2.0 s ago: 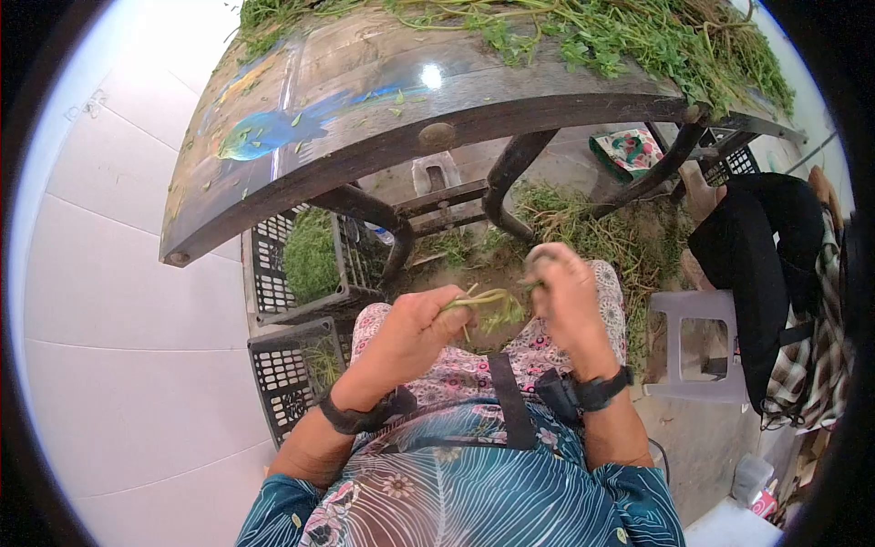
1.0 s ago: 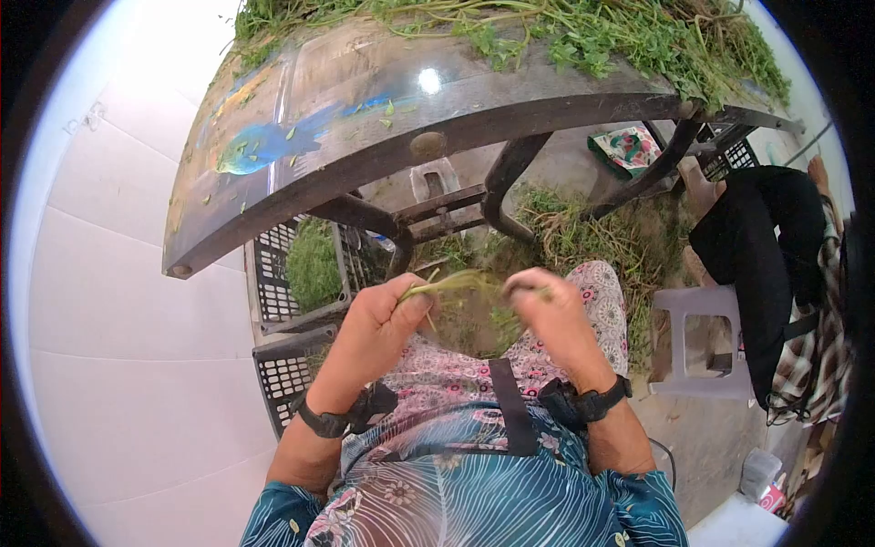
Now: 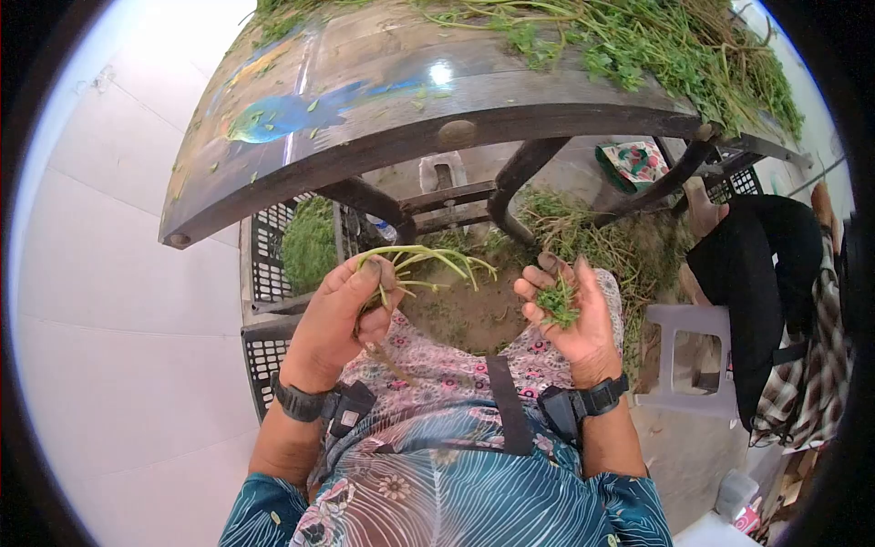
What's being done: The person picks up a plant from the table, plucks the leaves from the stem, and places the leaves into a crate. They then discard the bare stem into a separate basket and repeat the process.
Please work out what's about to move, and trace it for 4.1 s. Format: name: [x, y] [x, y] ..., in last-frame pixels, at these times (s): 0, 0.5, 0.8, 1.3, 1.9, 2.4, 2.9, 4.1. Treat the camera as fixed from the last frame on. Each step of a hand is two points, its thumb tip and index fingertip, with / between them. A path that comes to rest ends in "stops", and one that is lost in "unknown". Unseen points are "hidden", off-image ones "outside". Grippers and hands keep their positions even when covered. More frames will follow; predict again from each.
branched green plant stem: [410, 254] [302, 263] [243, 325] hidden hidden hidden hidden hidden
handful of green leaves: [558, 302] [549, 306] [546, 307] [537, 307] [383, 286] hidden hidden hidden
left hand: [375, 264]/[389, 278] [291, 276]/[303, 279] [231, 313]/[241, 312] [268, 372]/[275, 368] [372, 277]/[390, 266] [279, 262]/[300, 253] [401, 203]/[423, 220] [446, 42]/[457, 49]
right hand: [583, 258]/[546, 261] [555, 265]/[539, 268] [547, 267]/[533, 268] [535, 268]/[522, 270] [379, 299]/[376, 261] [487, 324]/[479, 314] [651, 169]/[633, 160] outside

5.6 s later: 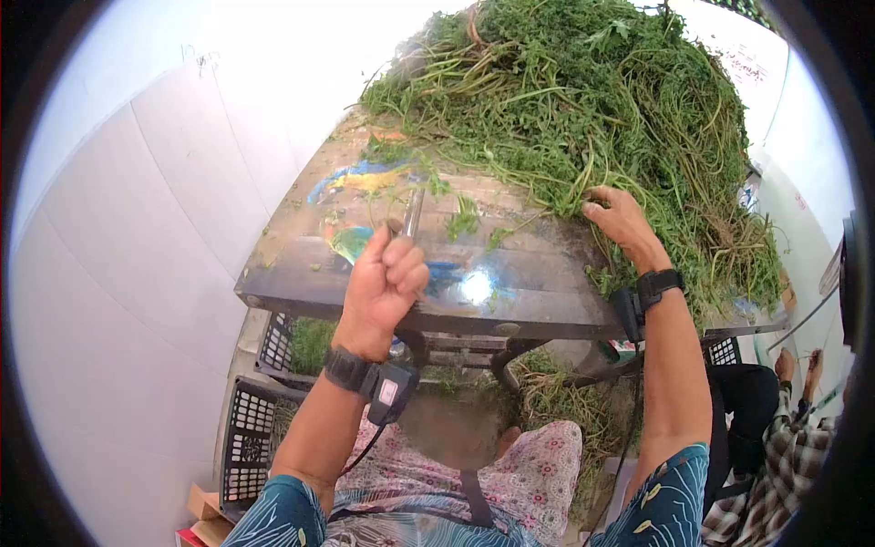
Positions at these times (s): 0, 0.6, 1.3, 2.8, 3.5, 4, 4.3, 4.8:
thin leafy plant stem: [417, 198] [425, 216] [492, 368] [494, 416] [491, 412] [485, 402] [486, 402] [496, 398]
left hand: [381, 224]/[393, 224] [395, 247]/[414, 254] [460, 377]/[466, 380] [489, 419]/[479, 427] [485, 418]/[478, 418] [477, 411]/[476, 408] [478, 419]/[478, 413] [484, 421]/[485, 415]
right hand: [590, 208]/[592, 195] [510, 316]/[499, 294] [509, 392]/[497, 388] [499, 441]/[493, 431] [500, 428]/[494, 423] [514, 423]/[504, 418] [494, 429]/[487, 424] [524, 419]/[509, 409]

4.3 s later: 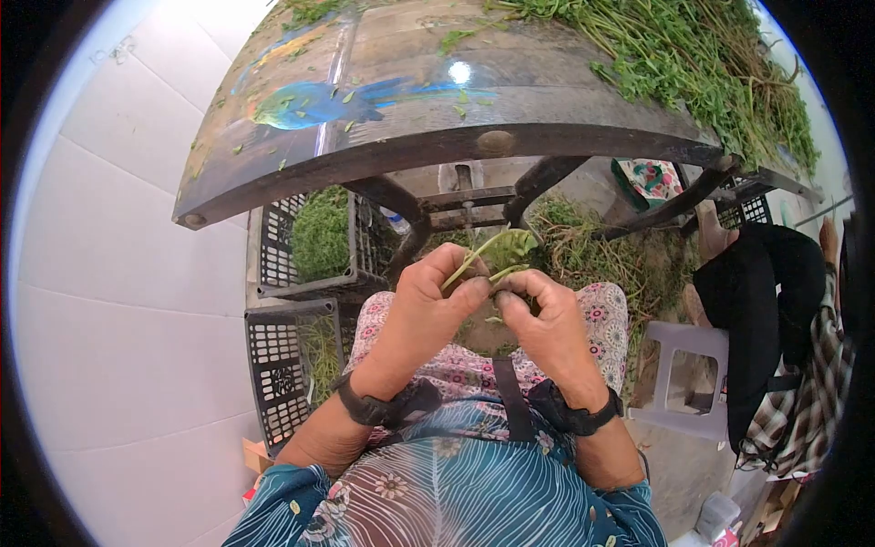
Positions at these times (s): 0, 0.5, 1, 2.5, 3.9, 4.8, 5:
thin leafy plant stem: [489, 260] [502, 250] [498, 259] [479, 261] [494, 273] [497, 294] [496, 296]
handful of green leaves: hidden hidden [550, 258] [515, 268] [526, 276] [529, 288] [522, 294]
left hand: [482, 286]/[481, 277] [489, 287]/[490, 278] [486, 268]/[492, 273] [478, 268]/[483, 268] [489, 289]/[491, 272] [489, 282]/[485, 278] [492, 292]/[487, 292]
right hand: [508, 298]/[500, 291] [548, 278]/[525, 266] [539, 279]/[528, 274] [493, 271]/[498, 268] [516, 288]/[518, 269] [513, 296]/[503, 291] [509, 304]/[505, 295]

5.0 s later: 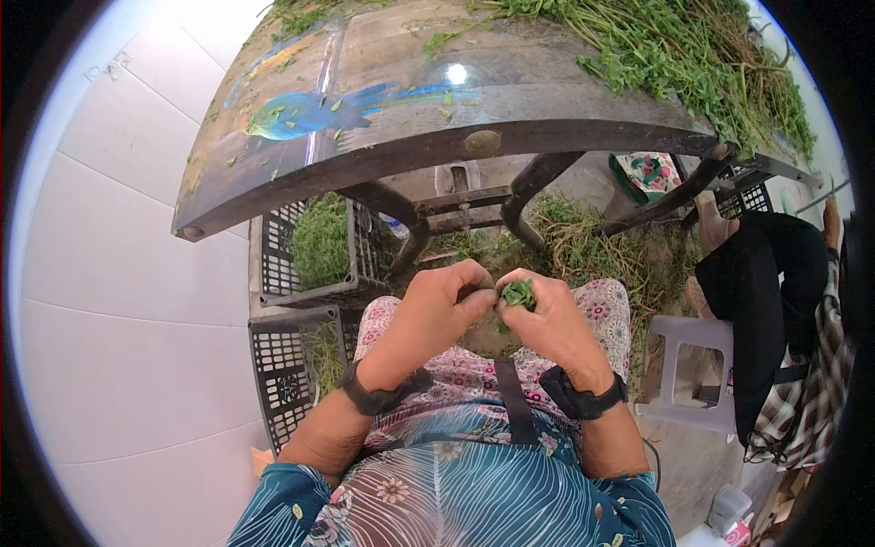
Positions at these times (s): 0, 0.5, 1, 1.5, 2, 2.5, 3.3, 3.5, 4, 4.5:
thin leafy plant stem: [492, 297] [475, 273] [481, 299] [424, 252] [279, 345] hidden hidden hidden hidden hidden
handful of green leaves: [518, 294] [547, 289] [528, 304] [555, 296] [514, 297] [447, 282] hidden hidden hidden hidden
left hand: [487, 294]/[482, 293] [464, 250]/[472, 261] [477, 274]/[485, 283] [411, 241]/[422, 236] [266, 309]/[270, 307] [368, 294]/[392, 279] [271, 256]/[293, 246] [311, 267]/[330, 258] [408, 70]/[436, 89] [438, 65]/[451, 73]
right hand: [505, 305]/[501, 296] [541, 279]/[530, 265] [511, 281]/[500, 284] [547, 271]/[540, 263] [523, 260]/[505, 266] [437, 251]/[435, 252] [436, 300]/[429, 281] [460, 286]/[454, 274] outside outside

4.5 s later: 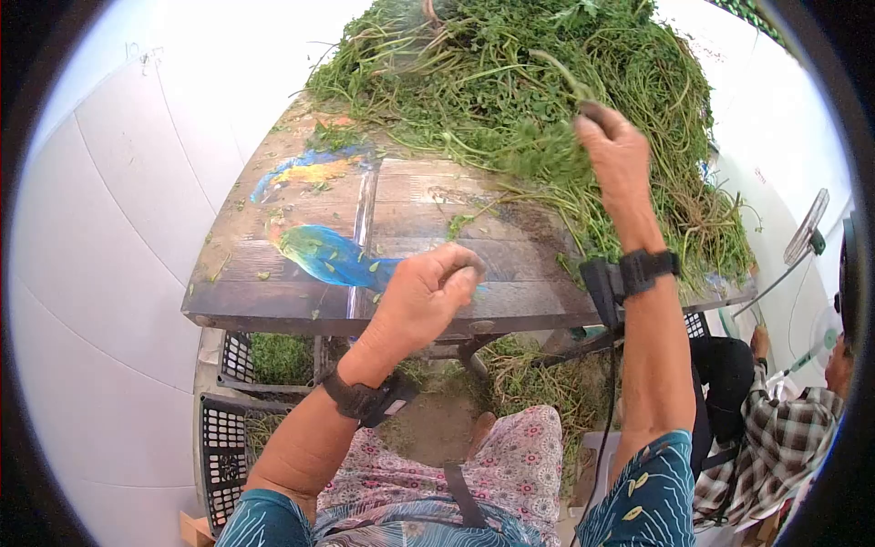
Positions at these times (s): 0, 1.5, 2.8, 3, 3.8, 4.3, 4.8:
long branching leafy plant: [563, 123] [393, 168] [551, 331] [538, 394] [495, 407] [472, 419] [445, 426]
left hand: [471, 273]/[475, 276] [386, 204]/[404, 214] [451, 420]/[460, 434] [451, 440]/[457, 436] [425, 427]/[435, 437] [427, 428]/[439, 438] [431, 423]/[434, 421]
right hand: [580, 124]/[579, 111] [451, 247]/[433, 197] [546, 351]/[521, 333] [546, 414]/[537, 394] [590, 403]/[587, 398] [460, 448]/[453, 425] [463, 444]/[456, 434]

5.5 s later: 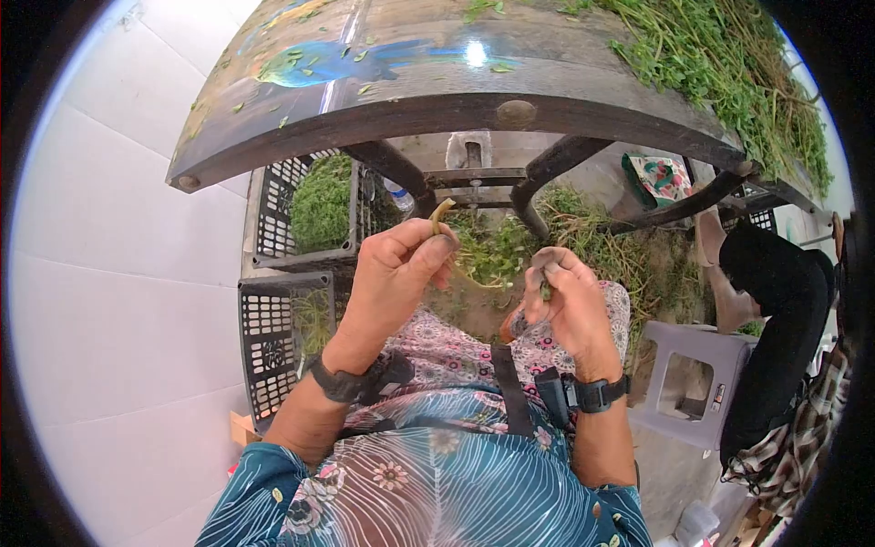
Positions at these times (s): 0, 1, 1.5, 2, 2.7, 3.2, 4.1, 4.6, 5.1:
long branching leafy plant: [472, 253] [446, 261] [436, 262] [426, 268] [429, 270] [431, 273] [472, 262] [491, 301] [550, 244]
left hand: [445, 241]/[454, 247] [405, 204]/[426, 215] [384, 193]/[409, 189] [371, 180]/[383, 175] [366, 180]/[381, 178] [377, 181]/[395, 180] [404, 230]/[424, 254] [452, 272]/[453, 302] [408, 225]/[430, 220]
right hand: [544, 274]/[535, 258] [488, 308]/[479, 294] [489, 299]/[474, 293] [457, 332]/[441, 301] [483, 296]/[467, 314] [471, 306]/[461, 304] [573, 254]/[552, 238] [480, 272]/[479, 255] [602, 215]/[585, 223]

